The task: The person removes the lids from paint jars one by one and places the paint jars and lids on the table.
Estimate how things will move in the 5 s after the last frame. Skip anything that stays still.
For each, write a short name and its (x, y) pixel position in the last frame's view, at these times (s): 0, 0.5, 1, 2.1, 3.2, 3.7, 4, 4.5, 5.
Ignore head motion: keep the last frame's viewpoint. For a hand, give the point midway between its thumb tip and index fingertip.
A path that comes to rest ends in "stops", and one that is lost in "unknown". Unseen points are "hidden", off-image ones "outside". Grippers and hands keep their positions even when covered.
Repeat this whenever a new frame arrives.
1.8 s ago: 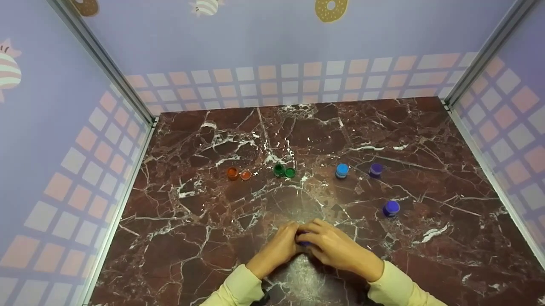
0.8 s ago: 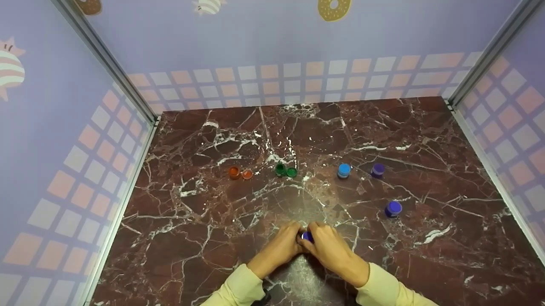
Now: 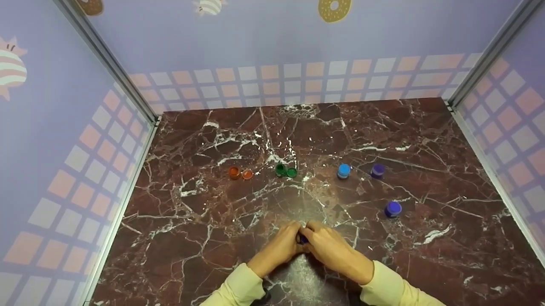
right hand: (301, 235) (302, 240) (306, 221) (300, 234) (301, 239) (308, 222) (304, 226) (301, 233) (301, 237)

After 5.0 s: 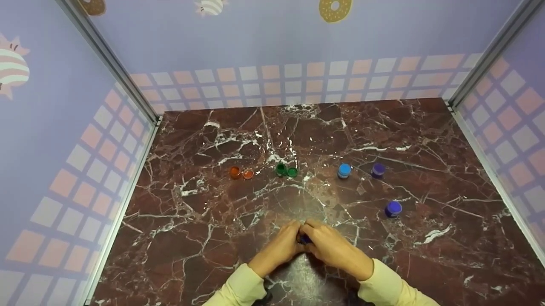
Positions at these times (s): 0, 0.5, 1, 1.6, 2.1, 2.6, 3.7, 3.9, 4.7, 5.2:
dark blue paint jar: (302, 241) (305, 241) (308, 239) (314, 225) (319, 204) (318, 187) (318, 168) stops
dark blue jar lid: (305, 238) (310, 233) (324, 231) (334, 230) (338, 233) (338, 238) (339, 218) (339, 207) (327, 176) hidden
left hand: (307, 237) (306, 237) (307, 237) (312, 223) (317, 202) (317, 184) (315, 166) (314, 166) stops
right hand: (302, 236) (307, 233) (317, 229) (328, 226) (331, 229) (330, 235) (334, 214) (334, 203) (327, 173) (325, 169)

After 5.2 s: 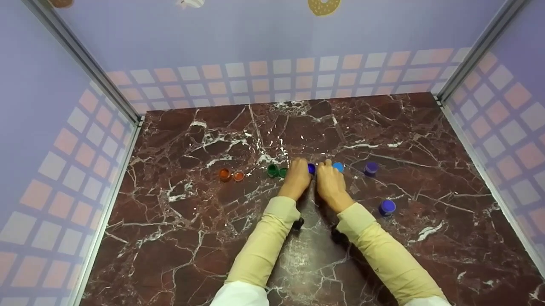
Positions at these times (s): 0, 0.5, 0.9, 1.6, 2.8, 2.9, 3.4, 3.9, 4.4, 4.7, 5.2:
light blue paint jar: (339, 170) (339, 170) (339, 170) hidden hidden hidden (336, 201) (323, 219) (308, 232) (306, 236) (303, 238)
light blue jar lid: (338, 167) (338, 167) (338, 167) hidden hidden (338, 182) (335, 197) (322, 215) (308, 228) (306, 233) (304, 235)
left hand: (303, 167) (304, 167) (304, 168) (304, 168) (301, 169) (301, 171) (306, 197) (307, 222) (304, 231) stops
right hand: (317, 169) (316, 169) (318, 168) (328, 160) (335, 176) (335, 179) (332, 194) (316, 213) (305, 224) (303, 227) (301, 231)

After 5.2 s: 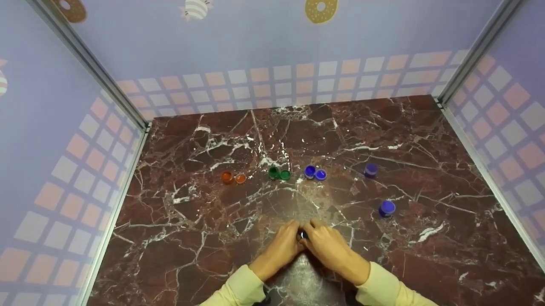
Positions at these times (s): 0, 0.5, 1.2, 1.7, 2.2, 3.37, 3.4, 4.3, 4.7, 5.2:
right hand: (301, 232) (304, 238) (311, 215) (303, 230) (302, 234) (304, 220) (303, 221) (300, 232) (300, 237) (302, 237)

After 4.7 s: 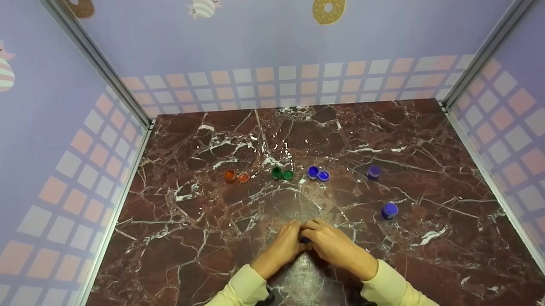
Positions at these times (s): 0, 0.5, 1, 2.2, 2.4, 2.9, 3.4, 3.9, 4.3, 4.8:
right hand: (302, 238) (305, 237) (317, 211) (301, 235) (302, 237) (304, 240) (313, 212) (304, 230) stops

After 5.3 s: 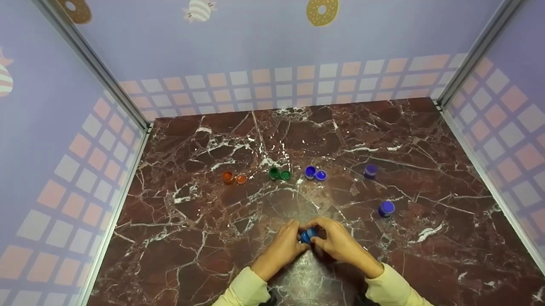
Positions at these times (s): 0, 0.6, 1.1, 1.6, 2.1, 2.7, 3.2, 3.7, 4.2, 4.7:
light blue paint jar: (305, 238) (307, 238) (307, 237) (313, 232) (326, 224) (338, 210) (344, 195) (346, 180) (344, 173) (344, 172)
light blue jar lid: (312, 232) (319, 234) (325, 238) (332, 242) (339, 247) (342, 251) (343, 246) (342, 233) (351, 204) (353, 180)
left hand: (303, 235) (304, 234) (306, 235) (311, 230) (323, 221) (333, 208) (339, 194) (340, 178) (337, 169) (337, 167)
right hand: (305, 229) (314, 229) (320, 233) (326, 238) (332, 243) (336, 248) (336, 243) (336, 228) (345, 199) (350, 176)

